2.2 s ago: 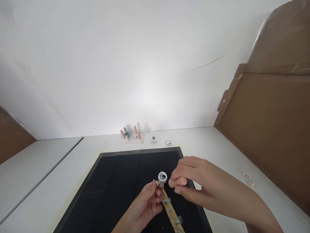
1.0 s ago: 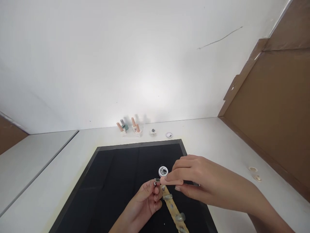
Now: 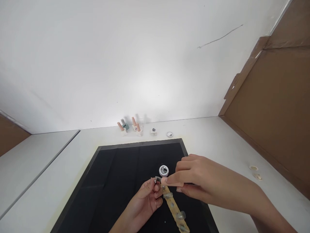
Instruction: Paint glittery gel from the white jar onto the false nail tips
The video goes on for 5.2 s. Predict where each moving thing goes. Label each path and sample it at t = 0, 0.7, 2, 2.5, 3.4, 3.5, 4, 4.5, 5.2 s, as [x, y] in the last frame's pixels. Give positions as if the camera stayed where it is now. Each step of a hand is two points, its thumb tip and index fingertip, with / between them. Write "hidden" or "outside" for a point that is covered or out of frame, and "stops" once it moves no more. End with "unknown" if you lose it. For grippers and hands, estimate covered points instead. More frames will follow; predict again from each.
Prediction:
gel brush with pink cap handle: [171, 183] [169, 183] [172, 184] [173, 181] [176, 181] [175, 182] [177, 186] [175, 191] [178, 176]
false nail tip on metal stand: [157, 180] [156, 180] [157, 183] [157, 184] [158, 184] [159, 185] stops
left hand: [154, 178]/[156, 186] [154, 177]/[155, 187] [155, 181]/[156, 189] [154, 181]/[156, 187] [155, 183]/[158, 182] [154, 183]/[158, 182] [156, 186]/[158, 180] [158, 185]/[161, 181] [160, 188]/[164, 185]
right hand: [180, 185]/[168, 192] [177, 184]/[163, 188] [178, 185]/[166, 191] [180, 185]/[166, 188] [181, 183]/[170, 188] [182, 184]/[168, 188] [187, 183]/[170, 191] [188, 186]/[171, 199] [188, 176]/[171, 181]

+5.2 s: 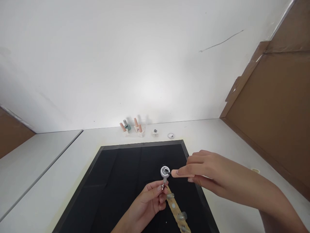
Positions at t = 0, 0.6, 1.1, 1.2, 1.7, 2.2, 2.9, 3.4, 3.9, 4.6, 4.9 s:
gel brush with pink cap handle: [181, 175] [181, 175] [181, 176] [181, 176] [175, 183] [172, 188] [171, 194] [173, 192] [176, 188] [177, 187] [175, 190]
false nail tip on metal stand: [164, 183] [160, 183] [154, 187] [154, 188] [155, 189] [157, 190] [158, 193] [159, 193] [159, 193] [159, 192] [160, 196]
left hand: [163, 186]/[167, 184] [162, 188]/[164, 185] [159, 191]/[156, 189] [159, 191]/[155, 190] [159, 194]/[156, 193] [160, 196]/[159, 195] [164, 200]/[160, 197] [162, 198]/[159, 198] [162, 200]/[158, 199] [163, 197]/[162, 199] [166, 203]/[163, 199]
right hand: [190, 174]/[174, 180] [188, 176]/[173, 180] [188, 178]/[173, 181] [188, 178]/[173, 181] [184, 184]/[168, 188] [182, 187]/[164, 192] [180, 193]/[174, 202] [183, 191]/[169, 199] [186, 189]/[172, 197] [185, 188]/[169, 192] [182, 193]/[171, 200]

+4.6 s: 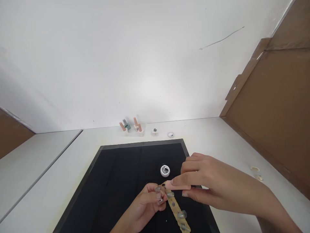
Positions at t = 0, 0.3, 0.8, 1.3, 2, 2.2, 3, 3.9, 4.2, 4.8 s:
gel brush with pink cap handle: [176, 186] [174, 190] [174, 193] [179, 186] [175, 196] [176, 194] [176, 195] [176, 195] [180, 192] [175, 197]
false nail tip on metal stand: [159, 192] [160, 195] [160, 197] stops
left hand: [163, 196]/[162, 198] [165, 202]/[163, 199] [166, 206]/[158, 202] [166, 204]/[157, 204] [170, 208]/[164, 204] stops
right hand: [184, 188]/[169, 192] [181, 193]/[170, 199] [182, 194]/[174, 203] [184, 187]/[178, 196] [183, 197]/[178, 207] [187, 194]/[180, 206] [187, 194]/[175, 204] [187, 194]/[178, 205] [191, 194]/[185, 206] [184, 197]/[177, 206]

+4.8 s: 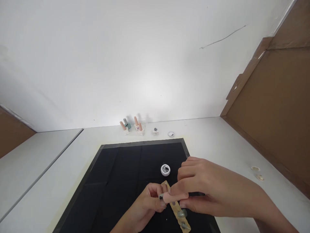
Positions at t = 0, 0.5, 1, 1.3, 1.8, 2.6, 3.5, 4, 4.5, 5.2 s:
gel brush with pink cap handle: [174, 197] [179, 192] [178, 191] [174, 193] [176, 191] [175, 193] [176, 188] [183, 190] [200, 201] [215, 211]
false nail tip on metal stand: [162, 198] [163, 198] [163, 197] [163, 198] [163, 198] [163, 198] [163, 198] [160, 192] [160, 188] [176, 209]
left hand: [168, 208]/[161, 204] [168, 206]/[162, 205] [167, 206]/[162, 204] [168, 205]/[163, 203] [168, 205]/[163, 203] [168, 205]/[165, 202] [169, 205]/[164, 203] [164, 198]/[159, 199] [162, 194]/[164, 194] [179, 213]/[180, 213]
right hand: [184, 197]/[177, 206] [189, 191]/[187, 204] [185, 191]/[180, 202] [183, 194]/[178, 203] [185, 190]/[180, 202] [182, 192]/[179, 201] [180, 194]/[174, 197] [190, 193]/[178, 199] [208, 207]/[197, 211] [223, 217]/[210, 219]

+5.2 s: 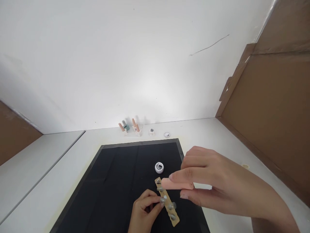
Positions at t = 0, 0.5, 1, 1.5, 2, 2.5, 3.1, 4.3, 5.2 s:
gel brush with pink cap handle: [176, 184] [177, 185] [177, 186] [177, 185] [176, 179] [168, 168] [157, 163] [154, 166] [155, 166]
false nail tip on metal stand: [158, 183] [158, 183] [158, 183] [158, 183] [158, 180] [151, 172] [144, 171] stops
left hand: [164, 202]/[166, 203] [165, 199]/[166, 202] [165, 198]/[166, 206] [157, 192]/[158, 190] [161, 183]/[160, 184] [157, 175]/[157, 177] [150, 172]/[151, 172] [151, 174]/[154, 178] [150, 174]/[152, 177]
right hand: [181, 188]/[172, 190] [183, 191]/[172, 194] [183, 189]/[170, 192] [181, 191]/[172, 192] [180, 184]/[169, 182] [172, 170]/[165, 173] [159, 164]/[153, 168] [158, 168]/[150, 172] [158, 167]/[150, 170]

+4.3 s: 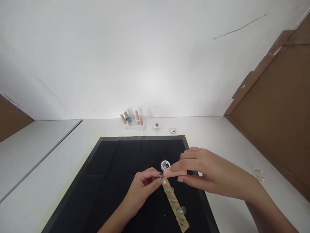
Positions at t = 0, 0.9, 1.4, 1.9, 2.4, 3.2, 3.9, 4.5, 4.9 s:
false nail tip on metal stand: [161, 175] [161, 177] [159, 173] [158, 173] [159, 175] [162, 180] [164, 183] stops
left hand: [165, 179]/[167, 183] [164, 179]/[165, 181] [162, 176]/[164, 180] [162, 177]/[164, 181] [165, 180]/[165, 186] [166, 182]/[169, 188] [167, 184]/[170, 189] [168, 188]/[171, 190] [167, 185]/[169, 188]
right hand: [180, 176]/[169, 180] [180, 175]/[169, 178] [179, 177]/[165, 177] [178, 178]/[162, 178] [178, 179]/[170, 186] [178, 182]/[169, 190] [175, 173]/[174, 184] [169, 165]/[181, 178] [172, 165]/[182, 178]

